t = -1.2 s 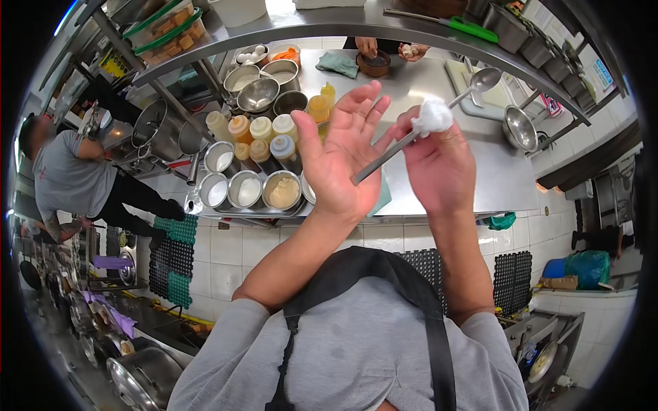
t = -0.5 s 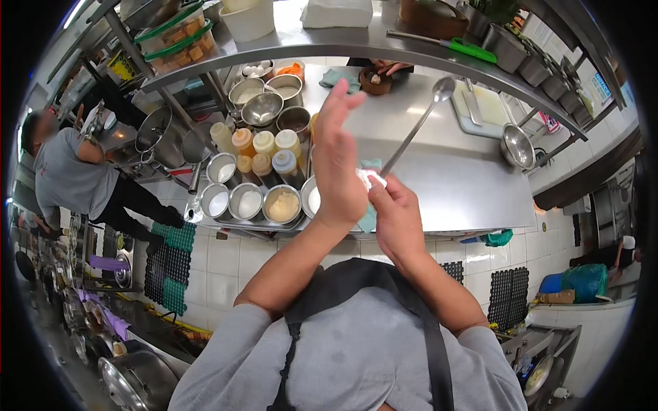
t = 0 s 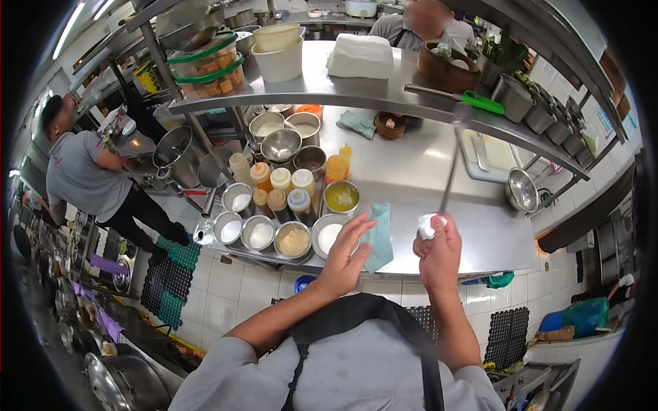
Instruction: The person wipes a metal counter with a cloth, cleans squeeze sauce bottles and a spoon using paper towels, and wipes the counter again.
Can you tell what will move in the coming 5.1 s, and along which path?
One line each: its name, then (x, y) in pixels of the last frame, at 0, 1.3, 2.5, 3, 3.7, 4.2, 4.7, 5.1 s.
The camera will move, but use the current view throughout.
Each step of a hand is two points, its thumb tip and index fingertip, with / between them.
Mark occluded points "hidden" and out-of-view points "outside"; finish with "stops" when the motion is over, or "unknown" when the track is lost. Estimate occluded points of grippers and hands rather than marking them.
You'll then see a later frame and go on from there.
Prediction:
long-handled metal spoon: (452, 171) (332, 93) (303, 74) hidden hidden hidden hidden hidden
crumpled white paper towel: (427, 226) (382, 163) hidden hidden (525, 270) hidden hidden hidden
left hand: (371, 246)/(376, 223) (315, 262)/(340, 243) (372, 256)/(376, 229) (435, 275)/(441, 228) (480, 277)/(480, 264) (438, 280)/(430, 278) (403, 295)/(393, 295) (304, 338)/(301, 342)
right hand: (432, 219)/(423, 224) (370, 135)/(370, 151) (345, 232)/(332, 221) (420, 247)/(408, 241) (529, 270)/(524, 267) (590, 247)/(592, 247) (425, 325)/(427, 325) (408, 269)/(404, 262)

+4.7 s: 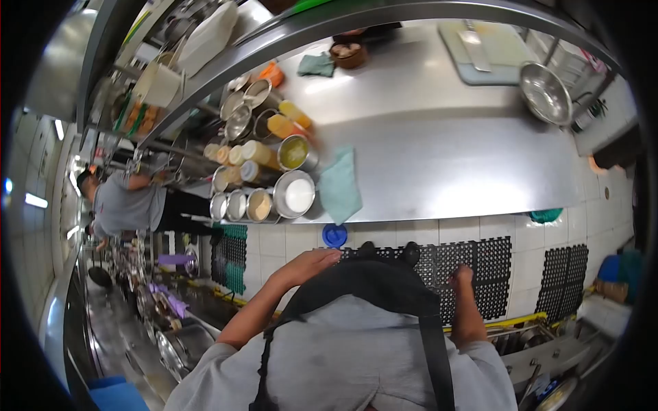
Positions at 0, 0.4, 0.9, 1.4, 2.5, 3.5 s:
teal cleaning cloth: (340, 186) (340, 186) (341, 156) (348, 122) (566, 178) (551, 161)
left hand: (337, 257)/(339, 254) (299, 291)/(302, 294) (299, 288)/(306, 291) (299, 308)/(302, 308) (378, 281)/(377, 281) (393, 305)/(393, 306)
right hand: (452, 269)/(456, 269) (351, 225)/(353, 215) (344, 139)/(343, 135) (345, 130)/(350, 112) (572, 187)/(573, 178) (550, 165)/(562, 156)

